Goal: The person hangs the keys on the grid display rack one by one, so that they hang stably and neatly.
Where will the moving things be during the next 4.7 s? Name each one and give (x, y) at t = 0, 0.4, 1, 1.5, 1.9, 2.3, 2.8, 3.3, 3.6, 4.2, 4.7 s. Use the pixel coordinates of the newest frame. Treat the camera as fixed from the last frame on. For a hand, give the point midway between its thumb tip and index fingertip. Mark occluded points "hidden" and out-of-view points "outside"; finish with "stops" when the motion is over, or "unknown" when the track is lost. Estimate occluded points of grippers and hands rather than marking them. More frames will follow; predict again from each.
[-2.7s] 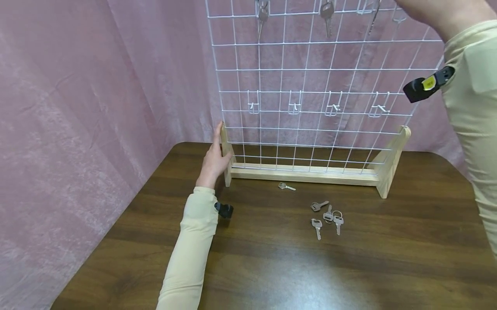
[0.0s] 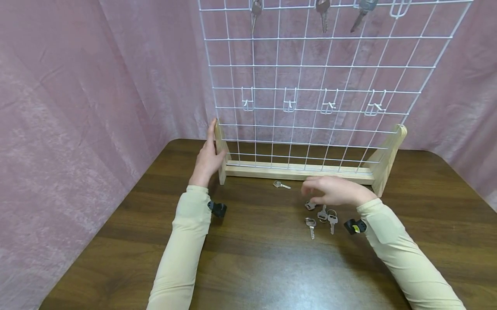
silver key with ring: (311, 206) (311, 206) (312, 204) (314, 205) (314, 205) (318, 206) (322, 205) (331, 186) (337, 172) (343, 161) (344, 153)
right hand: (305, 198) (304, 204) (305, 208) (308, 208) (311, 209) (313, 208) (315, 201) (325, 182) (330, 169) (336, 154) (343, 148)

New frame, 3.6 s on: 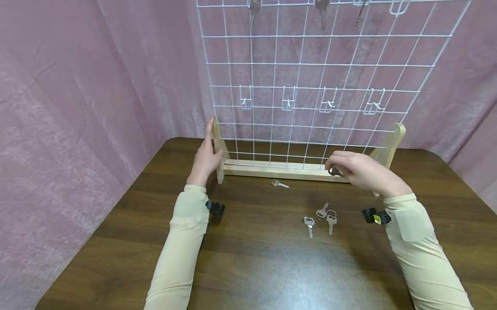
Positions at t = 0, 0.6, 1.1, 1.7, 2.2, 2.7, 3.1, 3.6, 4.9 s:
silver key with ring: (335, 171) (341, 160) (343, 152) (345, 148) (354, 148) (355, 149) (348, 157) (353, 146) (376, 119)
right hand: (329, 168) (335, 153) (342, 147) (348, 142) (351, 141) (351, 145) (353, 146) (358, 140) (380, 108)

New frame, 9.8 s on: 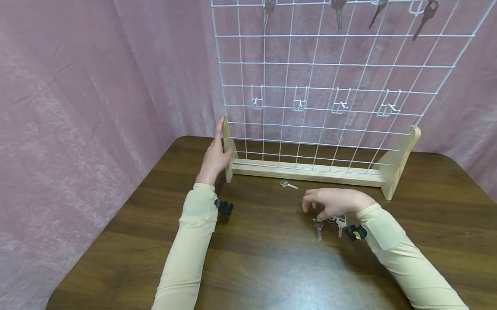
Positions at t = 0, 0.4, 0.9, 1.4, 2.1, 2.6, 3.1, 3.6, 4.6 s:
silver key with ring: (318, 228) (319, 233) (318, 234) (316, 231) (300, 210) (306, 205) (303, 199) (300, 198) (266, 140)
right hand: (311, 216) (314, 223) (313, 230) (309, 223) (301, 206) (302, 202) (302, 198) (300, 190) (264, 130)

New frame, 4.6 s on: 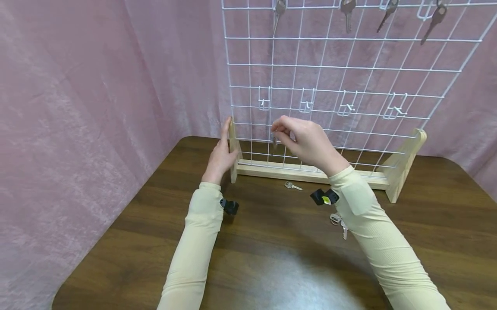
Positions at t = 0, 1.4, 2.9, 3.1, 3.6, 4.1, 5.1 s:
silver key with ring: (275, 141) (262, 116) stops
right hand: (272, 132) (263, 107) (276, 150) (278, 150) (281, 183) (285, 190) (293, 195)

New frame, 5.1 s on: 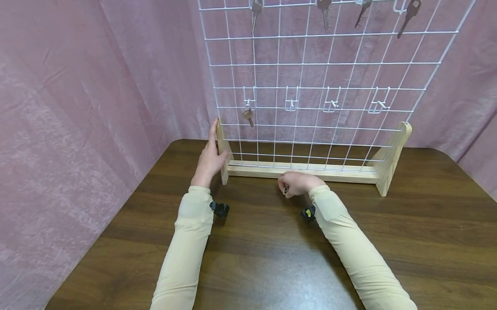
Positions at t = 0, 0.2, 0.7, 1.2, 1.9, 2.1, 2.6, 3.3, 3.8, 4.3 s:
silver key with ring: (286, 189) (286, 190) (286, 190) (287, 190) (289, 195) (287, 194) (286, 194) (287, 196) (285, 195) (274, 174)
right hand: (284, 194) (284, 195) (284, 195) (285, 195) (281, 191) (283, 193) (283, 193) (279, 194) (276, 189) (272, 168)

